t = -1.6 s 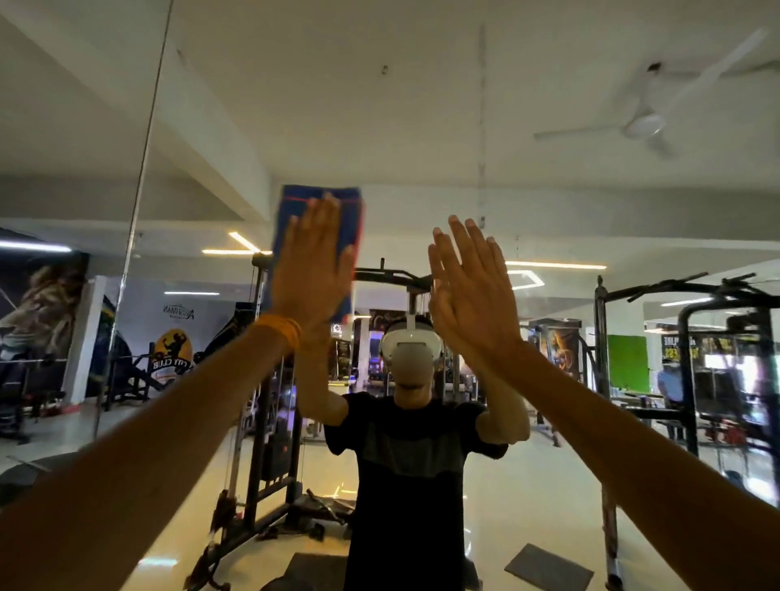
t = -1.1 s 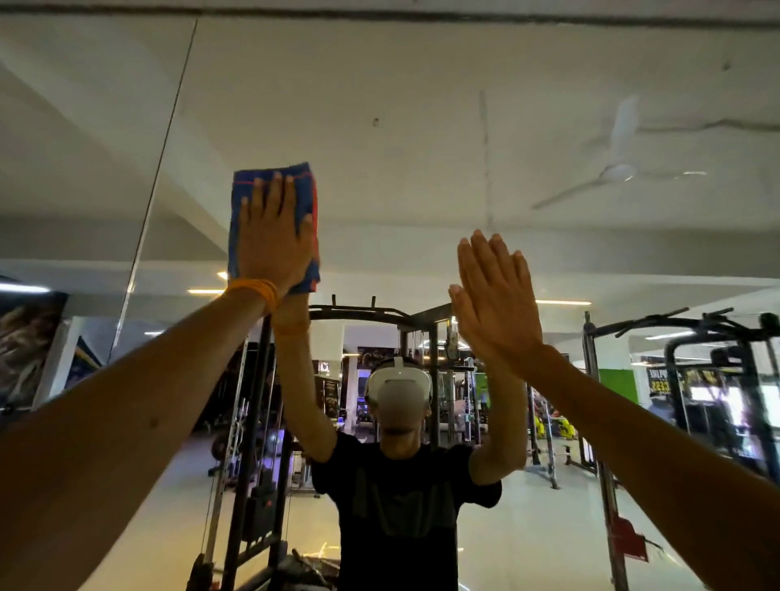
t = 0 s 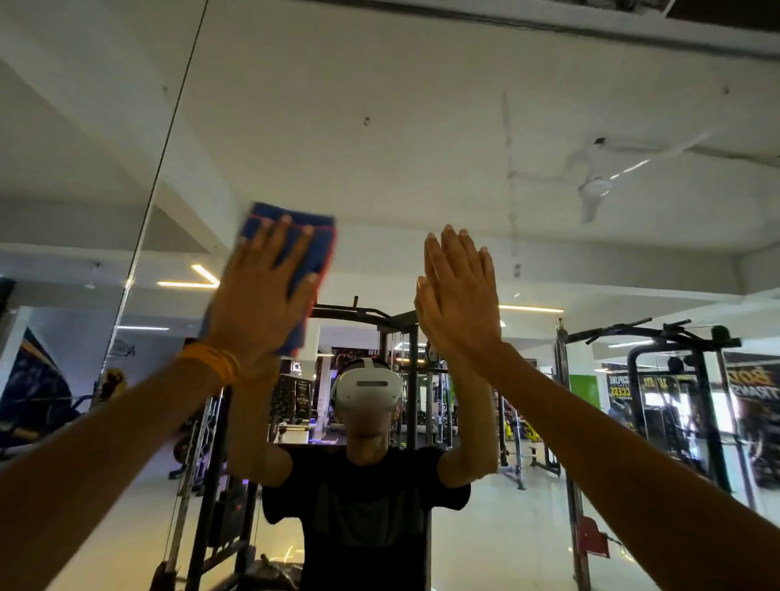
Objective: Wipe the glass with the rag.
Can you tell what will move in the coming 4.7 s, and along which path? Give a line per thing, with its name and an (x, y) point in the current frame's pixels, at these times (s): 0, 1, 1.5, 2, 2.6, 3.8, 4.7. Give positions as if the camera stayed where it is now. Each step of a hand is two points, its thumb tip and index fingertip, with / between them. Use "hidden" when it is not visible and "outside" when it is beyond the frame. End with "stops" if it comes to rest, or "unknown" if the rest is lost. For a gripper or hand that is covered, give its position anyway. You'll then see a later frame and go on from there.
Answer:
blue rag with red trim: (275, 278) (220, 389) (276, 471) (291, 524) (126, 568) (162, 525) (134, 310)
left hand: (312, 274)/(298, 230) (266, 380)/(240, 328) (317, 473)/(303, 412) (328, 534)/(318, 465) (180, 555)/(145, 499) (205, 515)/(188, 454) (164, 318)/(165, 265)
right hand: (425, 276)/(435, 236) (445, 411)/(465, 358) (453, 470)/(469, 412) (461, 499)/(474, 441) outside/(388, 521) (294, 547)/(300, 481) (274, 402)/(288, 347)

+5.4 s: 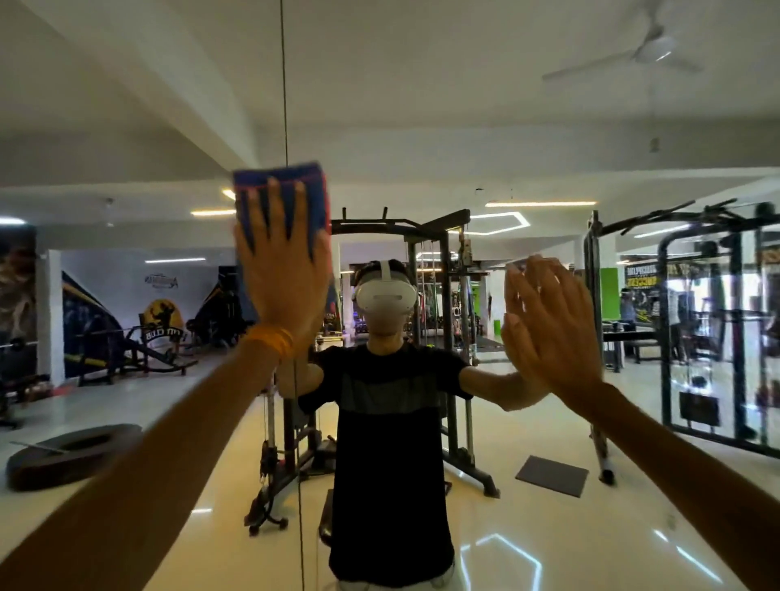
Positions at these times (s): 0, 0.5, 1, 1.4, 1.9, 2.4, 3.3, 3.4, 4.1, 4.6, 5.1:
blue rag with red trim: (283, 241) (385, 335) (455, 381) (454, 336) (500, 384) (546, 374) (602, 287) (602, 279) (611, 265) (608, 318) (609, 446)
left hand: (318, 228)/(285, 185) (421, 340)/(412, 291) (485, 398)/(487, 349) (483, 334)/(464, 291) (529, 387)/(517, 343) (577, 377)/(574, 333) (639, 297)/(626, 250) (636, 289)/(625, 242) (648, 279)/(647, 233) (646, 330)/(642, 286) (640, 473)/(657, 429)
right hand: (514, 312)/(523, 267) (555, 364)/(566, 318) (601, 391)/(605, 344) (642, 373)/(642, 326) (676, 388)/(697, 342) (674, 400)/(699, 353) (729, 365)/(738, 324) (749, 363)/(765, 324) (713, 283)/(717, 243) (712, 313)/(716, 272) (700, 402)/(697, 361)

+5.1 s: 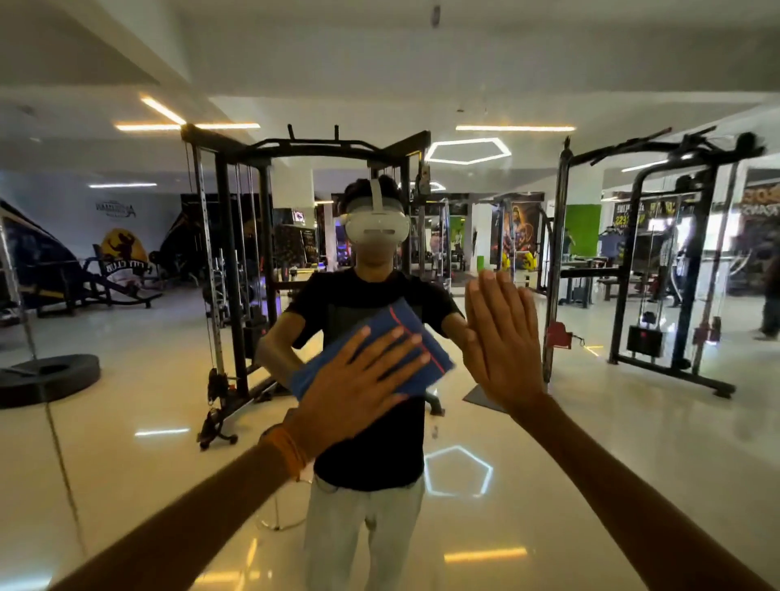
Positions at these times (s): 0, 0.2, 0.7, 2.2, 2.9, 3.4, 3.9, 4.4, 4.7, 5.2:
blue rag with red trim: (375, 362) (352, 273) (349, 348) hidden outside outside (321, 524) (289, 542) (312, 543) (311, 572)
left hand: (403, 387)/(422, 346) (386, 290)/(387, 241) (384, 368)/(388, 325) unknown
right hand: (472, 321)/(481, 280) (473, 343)/(482, 300) (455, 381)/(464, 335) (359, 528)/(336, 531) outside outside (283, 542)/(315, 502) (264, 559)/(282, 525) (287, 546)/(314, 518) outside/(315, 557)

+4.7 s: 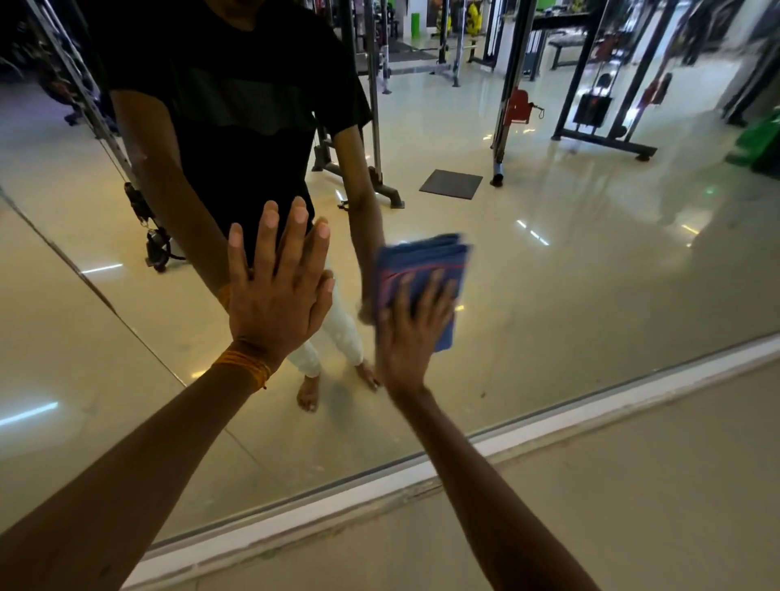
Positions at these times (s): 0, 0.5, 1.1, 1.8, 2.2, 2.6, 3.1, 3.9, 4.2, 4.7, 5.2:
blue rag with red trim: (420, 292) (413, 320) (499, 278) (476, 278) (455, 307) (440, 306) (468, 217) (470, 271) (455, 311) (467, 286) (441, 261)
left hand: (325, 266)/(307, 220) (324, 267)/(308, 221) (324, 267)/(308, 220) (322, 267)/(307, 218) (315, 300)/(292, 254) (303, 326)/(276, 290) (300, 328)/(276, 291) (344, 257)/(314, 208) (341, 257)/(312, 210) (344, 258)/(316, 211) (252, 285)/(202, 237)
right hand: (388, 301)/(421, 269) (401, 341)/(417, 307) (481, 273)/(523, 259) (451, 292)/(475, 259) (430, 326)/(434, 295) (423, 327)/(414, 305) (432, 252)/(442, 220) (465, 284)/(435, 286) (456, 323)/(425, 323) (443, 313)/(447, 279) (413, 291)/(406, 256)

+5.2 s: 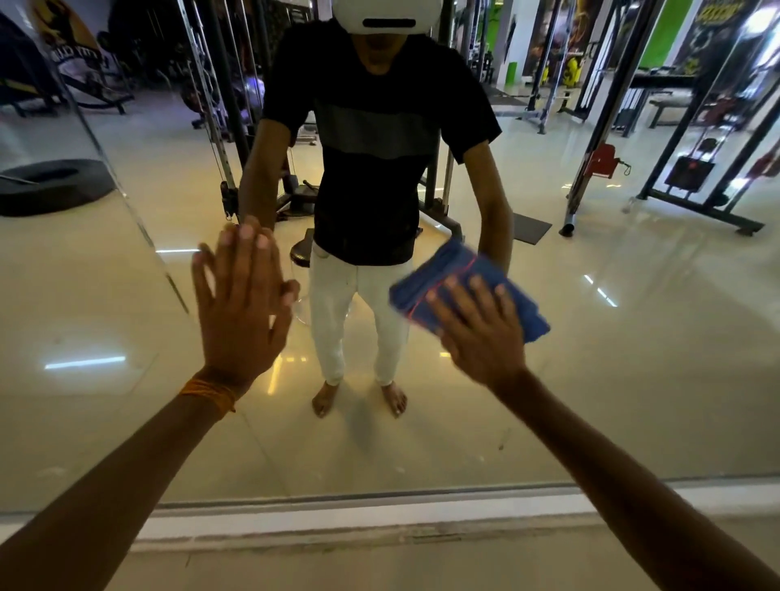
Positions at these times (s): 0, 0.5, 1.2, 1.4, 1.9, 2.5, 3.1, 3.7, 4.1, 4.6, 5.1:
blue rag with red trim: (468, 296) (389, 216) (333, 372) (365, 321) (414, 257) (394, 363) (385, 230) (336, 306) (391, 337) (447, 362) (492, 368)
left hand: (285, 283)/(252, 233) (226, 273)/(187, 221) (223, 277)/(183, 229) (223, 277)/(181, 229) (250, 299)/(206, 258) (297, 339)/(274, 304) (251, 324)/(222, 286) (233, 319)/(207, 278) (278, 342)/(262, 306) (333, 355)/(320, 316) (360, 345)/(341, 315)
right hand: (436, 320)/(433, 285) (360, 245)/(352, 197) (328, 381)/(297, 369) (349, 338)/(329, 314) (390, 281)/(388, 249) (389, 378)/(356, 369) (358, 254)/(353, 216) (332, 323)/(287, 307) (375, 352)/(354, 336) (444, 369)/(406, 369) (489, 369)/(454, 370)

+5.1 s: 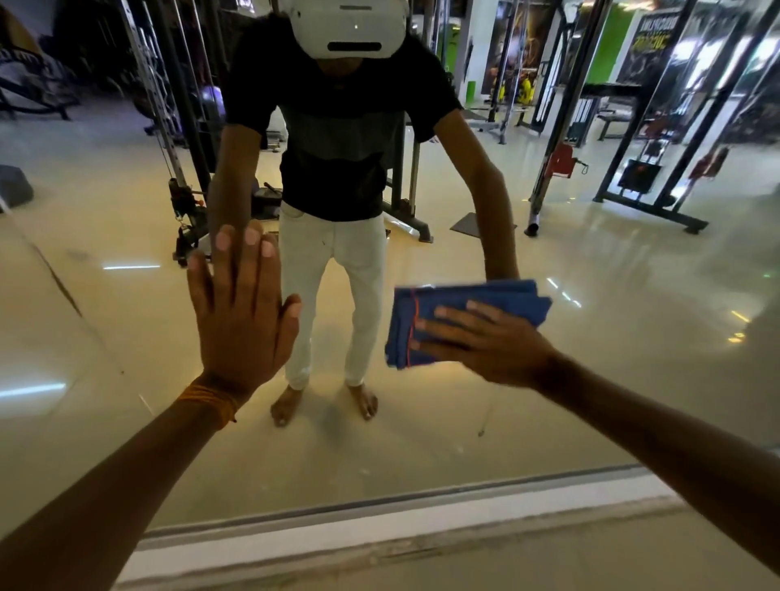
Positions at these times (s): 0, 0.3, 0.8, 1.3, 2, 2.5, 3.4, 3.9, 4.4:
blue rag with red trim: (466, 323) (440, 304) (300, 342) (217, 304) (127, 265) (75, 289) outside outside outside
left hand: (294, 291)/(258, 238) (285, 295)/(258, 241) (76, 296)/outside outside outside outside outside outside outside
right hand: (462, 329)/(419, 325) (424, 327)/(396, 305) (313, 358)/(237, 353) (228, 320)/(136, 311) (112, 290)/(56, 233) (70, 325)/outside outside outside outside

